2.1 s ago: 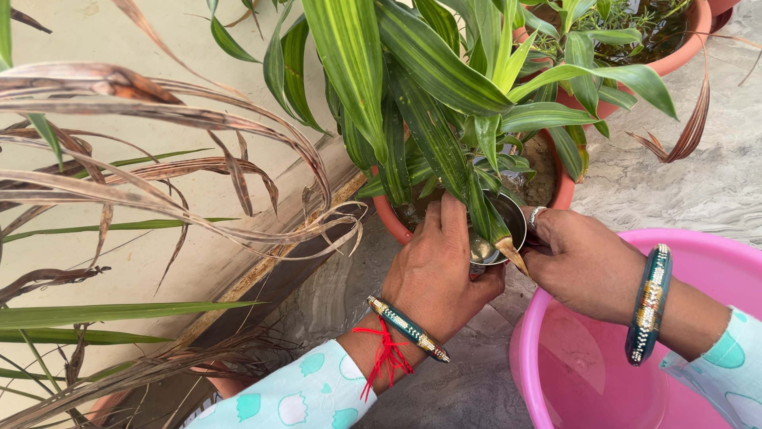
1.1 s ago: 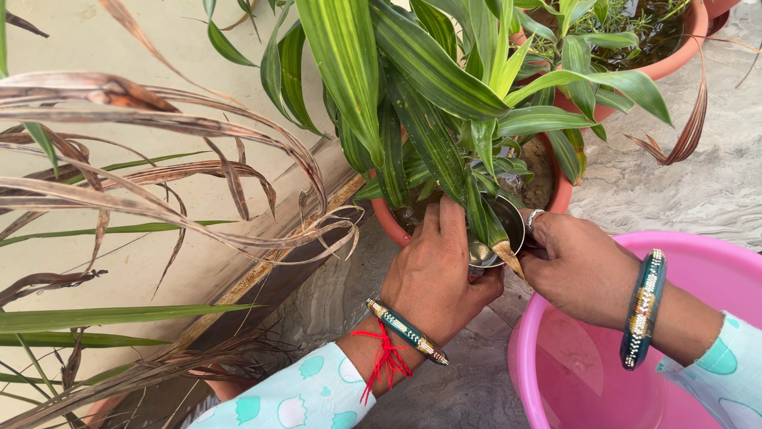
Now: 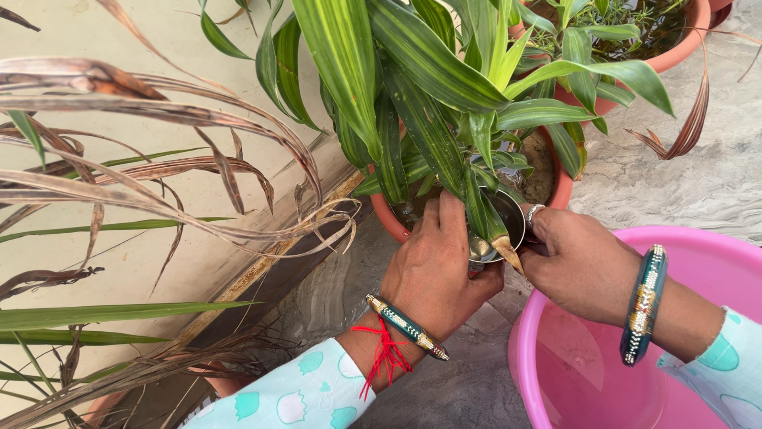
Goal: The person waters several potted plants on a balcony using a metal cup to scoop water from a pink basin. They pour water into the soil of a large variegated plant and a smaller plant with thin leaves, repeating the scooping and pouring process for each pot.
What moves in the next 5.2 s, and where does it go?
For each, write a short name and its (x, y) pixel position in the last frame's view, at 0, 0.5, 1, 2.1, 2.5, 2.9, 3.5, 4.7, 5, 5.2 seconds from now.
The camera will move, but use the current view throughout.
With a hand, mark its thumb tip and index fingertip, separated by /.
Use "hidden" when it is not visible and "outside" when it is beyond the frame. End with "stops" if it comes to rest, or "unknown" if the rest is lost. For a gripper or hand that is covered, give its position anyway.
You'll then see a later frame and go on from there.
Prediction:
steel cup: (494, 228) (495, 227) (495, 228) (495, 229) (495, 230) (493, 230) (493, 230) (499, 226) (491, 243) (502, 248)
left hand: (496, 270)/(456, 193) (497, 270)/(457, 194) (499, 269)/(457, 197) (500, 269)/(459, 199) (501, 269)/(458, 198) (499, 267)/(456, 195) (499, 272)/(457, 199) (498, 270)/(456, 187) (500, 276)/(464, 197) (526, 292)/(470, 202)
right hand: (511, 250)/(509, 244) (504, 246)/(504, 235) (506, 250)/(507, 240) (512, 250)/(511, 240) (508, 254)/(512, 245) (508, 252)/(510, 243) (513, 252)/(513, 242) (518, 252)/(528, 256) (516, 265)/(499, 251) (540, 272)/(506, 241)

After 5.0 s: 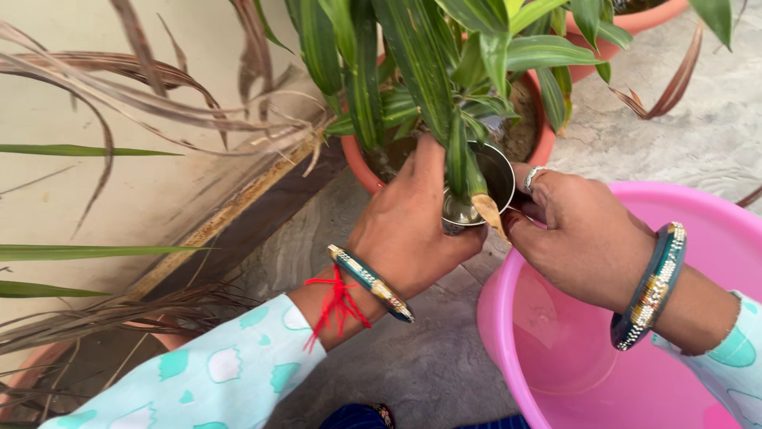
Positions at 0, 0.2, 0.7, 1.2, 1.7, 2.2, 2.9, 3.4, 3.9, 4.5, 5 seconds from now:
steel cup: (476, 188) (488, 192) (570, 253) (672, 317) (606, 358) (586, 341) (646, 309) outside (608, 127) (559, 128) (546, 160)
pink plastic basin: (629, 319) (629, 319) (629, 319) (698, 342) (636, 350) (595, 333) (628, 304) (691, 295) (671, 273) stops
left hand: (482, 223)/(453, 139) (508, 236)/(459, 143) (567, 312)/(525, 213) (651, 372)/(640, 275) (636, 375)/(590, 320) (595, 347)/(558, 291) (625, 351)/(615, 270) outside/(751, 182) (652, 196)/(585, 51) (590, 151)/(525, 75) (574, 200)/(513, 107)
right hand: (499, 216)/(482, 203) (523, 219)/(491, 189) (722, 229)/(703, 182) outside/(760, 212) (707, 303)/(708, 243) (684, 318)/(675, 248) outside outside (586, 194)/(548, 159) (549, 152)/(522, 134) (536, 146)/(506, 138)

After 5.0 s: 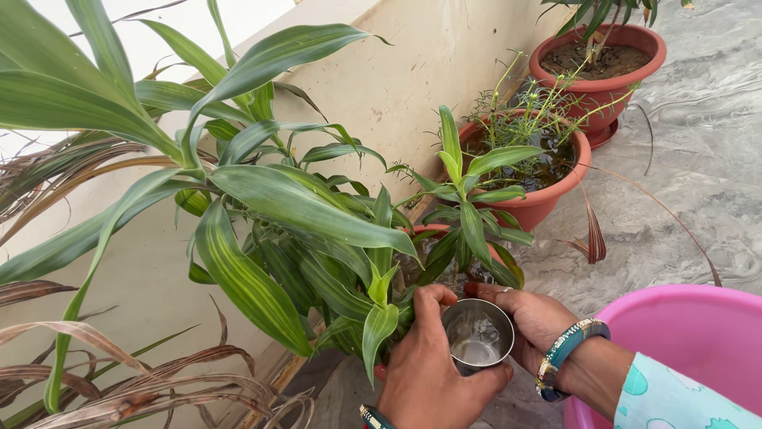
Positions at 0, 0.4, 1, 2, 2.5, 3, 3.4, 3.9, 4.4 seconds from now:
steel cup: (476, 335) (486, 305) (489, 381) (449, 373) (449, 375) (433, 391) (398, 383) (396, 341) (367, 340)
left hand: (504, 369)/(444, 293) (513, 317)/(440, 250) (503, 417)/(468, 336) (467, 400)/(437, 339) (466, 408)/(419, 324) (463, 423)/(419, 350) (416, 420)/(383, 350) (423, 367)/(382, 307) (388, 370)/(355, 319)
right hand: (486, 297)/(464, 290) (486, 276)/(456, 278) (495, 281)/(463, 298) (479, 408)/(453, 346) (478, 413)/(452, 337) (475, 415)/(445, 358) (461, 419)/(420, 363) (463, 355)/(429, 315) (468, 363)/(457, 342)

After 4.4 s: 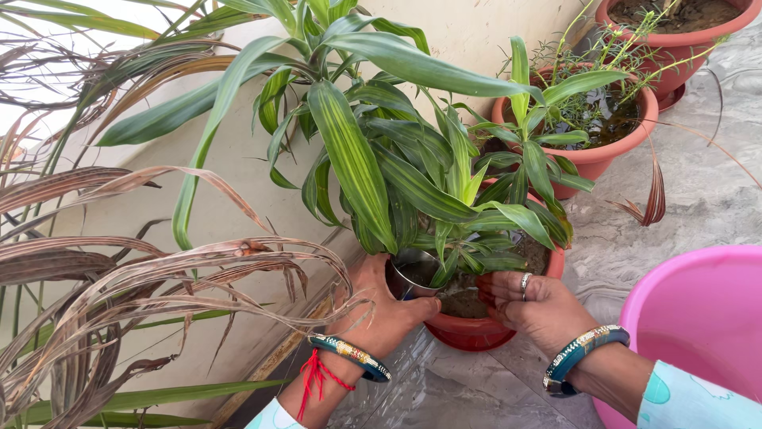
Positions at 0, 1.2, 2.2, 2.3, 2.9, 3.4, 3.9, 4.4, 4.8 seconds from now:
steel cup: (413, 276) (407, 261) (453, 312) (452, 307) (451, 297) (453, 290) (450, 295) (455, 297) (459, 294)
left hand: (434, 304)/(401, 258) (429, 275)/(409, 260) (466, 345)/(432, 281) (469, 329)/(440, 265) (464, 327)/(449, 288) (470, 311)/(442, 263) (464, 325)/(444, 270) (469, 322)/(447, 273) (469, 318)/(452, 284)
right hand: (503, 311)/(494, 291) (485, 302)/(482, 272) (483, 306)/(460, 277) (486, 296)/(464, 271) (485, 274)/(468, 264) (490, 269)/(472, 260) (496, 269)/(474, 263) stops

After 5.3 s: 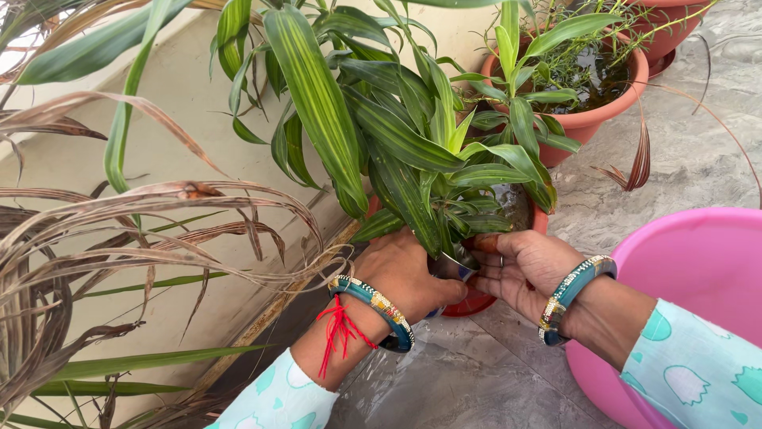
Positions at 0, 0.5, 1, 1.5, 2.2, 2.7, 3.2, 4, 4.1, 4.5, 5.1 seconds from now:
steel cup: (450, 268) (455, 262) (452, 266) (454, 261) (456, 258) (455, 254) (455, 253) (451, 255) (450, 256) (453, 259) (451, 263)
left hand: (463, 292)/(443, 242) (465, 288)/(446, 244) (460, 290)/(443, 249) (465, 284)/(442, 245) (467, 283)/(435, 251) (465, 277)/(431, 246) (468, 277)/(427, 248) (474, 235)/(447, 224) (467, 238)/(441, 229) (464, 238)/(434, 220) (467, 237)/(435, 218)
right hand: (483, 239)/(459, 235) (486, 241)/(457, 237) (487, 236)/(459, 233) (490, 234)/(460, 233) (490, 231)/(463, 233) (493, 225)/(462, 226) (495, 225)/(465, 226) (489, 225)/(463, 232) (489, 229)/(463, 231) (487, 234)/(467, 237) (491, 234)/(466, 238)

